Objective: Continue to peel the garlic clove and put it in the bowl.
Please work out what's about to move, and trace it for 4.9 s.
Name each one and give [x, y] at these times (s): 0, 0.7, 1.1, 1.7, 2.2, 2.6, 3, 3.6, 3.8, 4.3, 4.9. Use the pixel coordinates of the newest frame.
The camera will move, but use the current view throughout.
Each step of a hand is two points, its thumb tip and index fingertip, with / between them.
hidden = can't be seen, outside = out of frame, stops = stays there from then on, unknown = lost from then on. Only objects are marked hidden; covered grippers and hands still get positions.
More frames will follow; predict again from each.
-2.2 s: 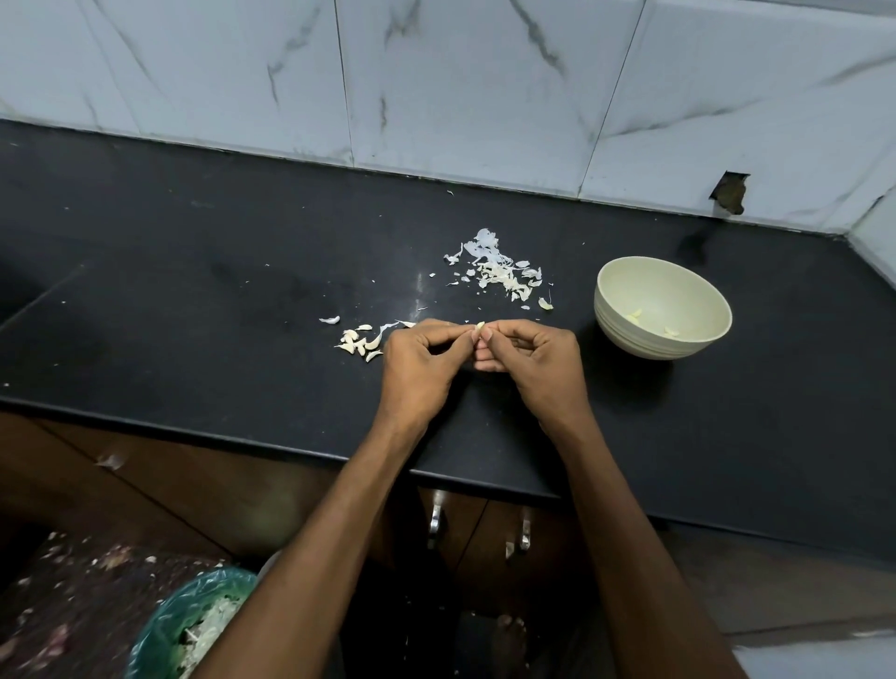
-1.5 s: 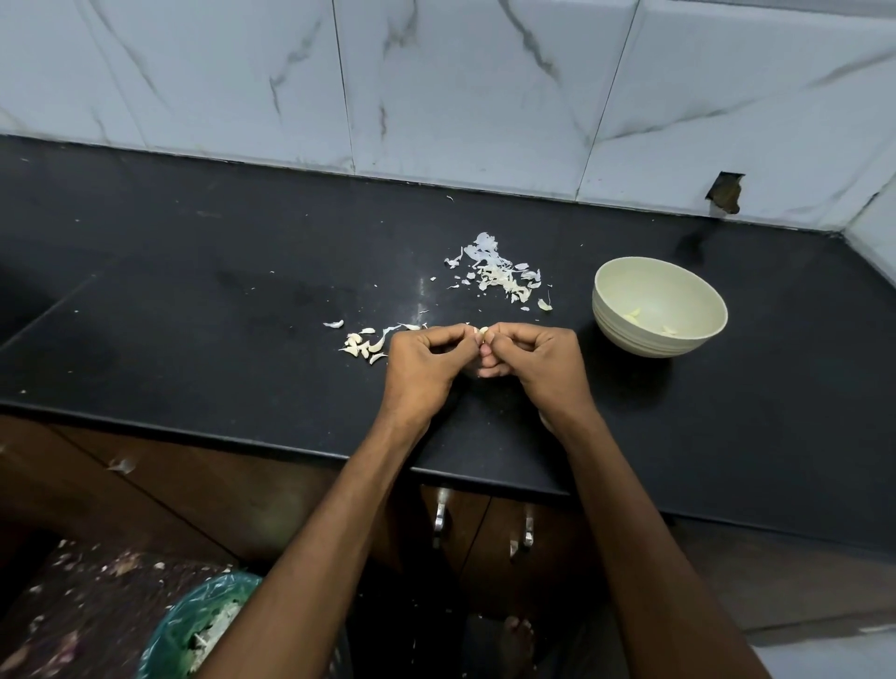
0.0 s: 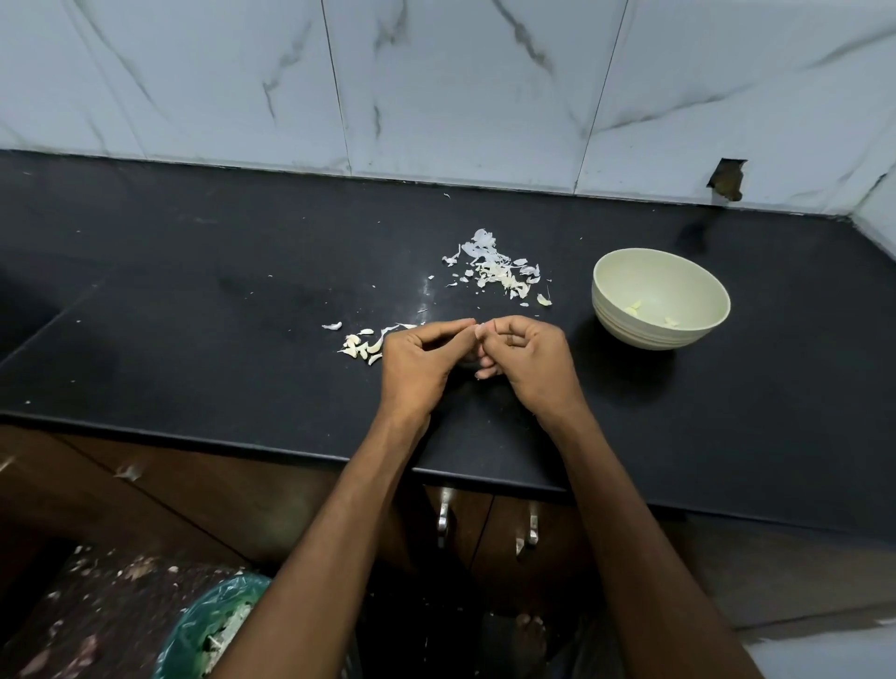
garlic clove: [477, 328] [446, 319] [457, 323] [464, 331] [461, 327] [451, 311] [460, 315] [559, 288] hidden hidden hidden
left hand: [474, 334]/[470, 327] [439, 321]/[433, 309] [447, 325]/[446, 310] [454, 328]/[454, 313] [452, 328]/[450, 314] [444, 315]/[437, 302] [448, 318]/[447, 311] [385, 311]/[387, 290] [358, 304]/[356, 280] [390, 325]/[396, 304] [398, 320]/[399, 329]
right hand: [482, 338]/[476, 339] [469, 329]/[470, 334] [471, 328]/[471, 317] [473, 333]/[468, 331] [470, 332]/[459, 332] [484, 330]/[467, 330] [496, 340]/[470, 320] [576, 293]/[570, 283] [670, 281]/[659, 263] [438, 347]/[412, 335] [454, 292]/[439, 282]

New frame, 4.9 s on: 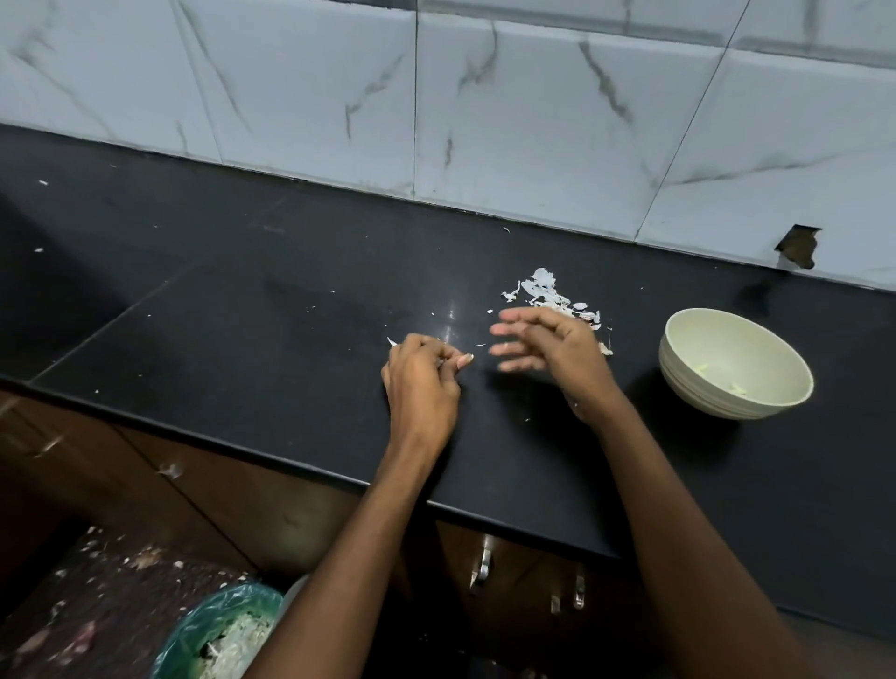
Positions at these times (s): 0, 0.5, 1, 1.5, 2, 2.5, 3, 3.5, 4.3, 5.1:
garlic clove: hidden [521, 365] [562, 372] [563, 374] [558, 380] [558, 383] [557, 380] [554, 386] [555, 380] [565, 369]
left hand: [461, 354]/[460, 362] [475, 348]/[479, 364] [487, 368]/[506, 340] [554, 380]/[566, 370] [556, 387]/[564, 378] [562, 385]/[555, 401] [552, 381]/[557, 373] [557, 392]/[560, 404] [548, 383]/[552, 398] [553, 378]/[560, 369]
right hand: [519, 332]/[505, 321] [529, 373]/[527, 367] [573, 377]/[570, 364] [571, 378]/[564, 375] [565, 384]/[560, 378] [563, 389]/[560, 382] [566, 383]/[559, 380] [560, 389]/[553, 395] [558, 388]/[549, 391] [577, 374]/[562, 377]

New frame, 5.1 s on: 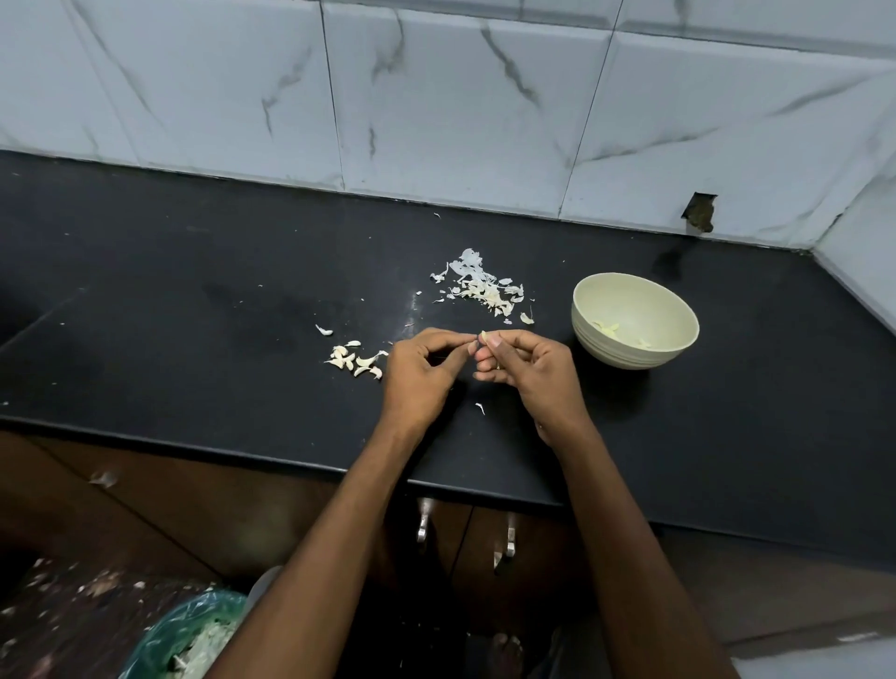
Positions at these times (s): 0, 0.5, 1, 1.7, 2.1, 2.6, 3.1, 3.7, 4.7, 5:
garlic clove: [482, 337] [476, 341] [475, 348] [477, 344] [476, 347] [473, 344] [464, 337] [467, 334] [477, 342] [477, 344]
left hand: [471, 347]/[476, 338] [469, 349]/[472, 341] [470, 357]/[471, 349] [473, 347]/[475, 347] [467, 346]/[472, 350] [465, 342]/[468, 344] [453, 339]/[459, 337] [457, 335]/[458, 331] [470, 350]/[474, 337] [475, 350]/[474, 340]
right hand: [492, 341]/[480, 345] [481, 347]/[478, 343] [481, 350]/[475, 368] [487, 352]/[475, 354] [487, 352]/[476, 351] [480, 348]/[476, 349] [487, 345]/[482, 349] [473, 352]/[473, 343] [485, 348]/[477, 345] [485, 351]/[476, 348]

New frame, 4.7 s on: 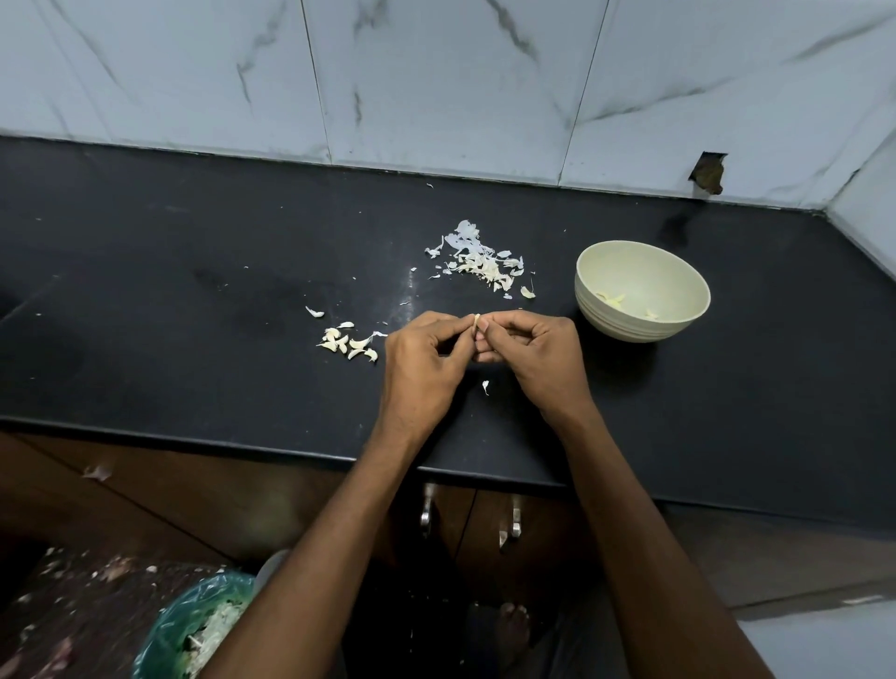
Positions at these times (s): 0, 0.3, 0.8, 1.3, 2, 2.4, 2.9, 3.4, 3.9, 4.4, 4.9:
garlic clove: [476, 319] [476, 322] [475, 323] [476, 324] [478, 318] [475, 323] [456, 317] [457, 320] [562, 285] hidden hidden
left hand: [469, 328]/[472, 314] [474, 328]/[473, 317] [471, 332]/[472, 322] [467, 335]/[472, 323] [468, 325]/[476, 300] [472, 329]/[479, 315] [448, 320]/[450, 314] [447, 317]/[452, 324] [448, 324]/[459, 312] [441, 332]/[465, 301] [401, 297]/[422, 277]
right hand: [485, 326]/[476, 322] [484, 329]/[475, 326] [481, 328]/[476, 324] [487, 328]/[474, 331] [483, 322]/[473, 329] [481, 325]/[471, 335] [504, 319]/[490, 318] [485, 334]/[469, 307] [571, 290]/[567, 283] [646, 268]/[628, 250] [481, 278]/[468, 280]

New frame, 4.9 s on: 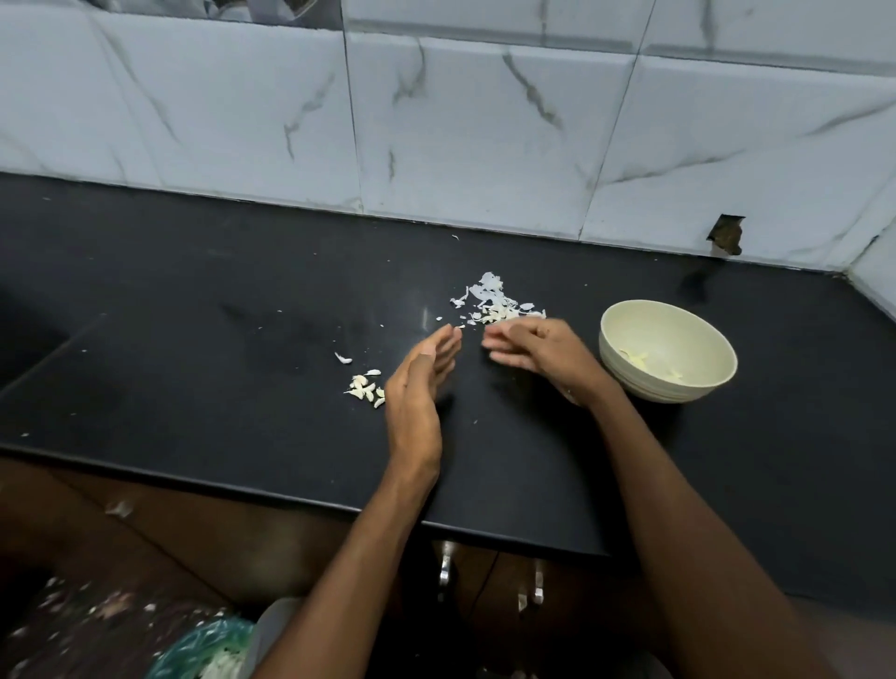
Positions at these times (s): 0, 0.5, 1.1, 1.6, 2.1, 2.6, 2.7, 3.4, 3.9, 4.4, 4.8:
garlic clove: hidden hidden [390, 374] [401, 369] [503, 378] [503, 380] [499, 380] [490, 375] [489, 384] stops
left hand: [429, 351]/[450, 331] [303, 360]/[315, 347] [350, 364]/[356, 349] [392, 366]/[394, 366] [499, 380]/[493, 371] [494, 376]/[502, 374] [490, 379]/[501, 377] [484, 381]/[491, 359] [483, 383]/[489, 371] [478, 383]/[483, 373] [480, 391]/[491, 379]
right hand: [504, 330]/[491, 332] [443, 352]/[437, 336] [397, 374]/[399, 374] [405, 376]/[400, 367] [515, 383]/[506, 379] [506, 383]/[503, 395] [503, 382]/[505, 404] [500, 381]/[492, 377] [490, 387]/[486, 391] [491, 395]/[476, 386] [492, 391]/[507, 420]

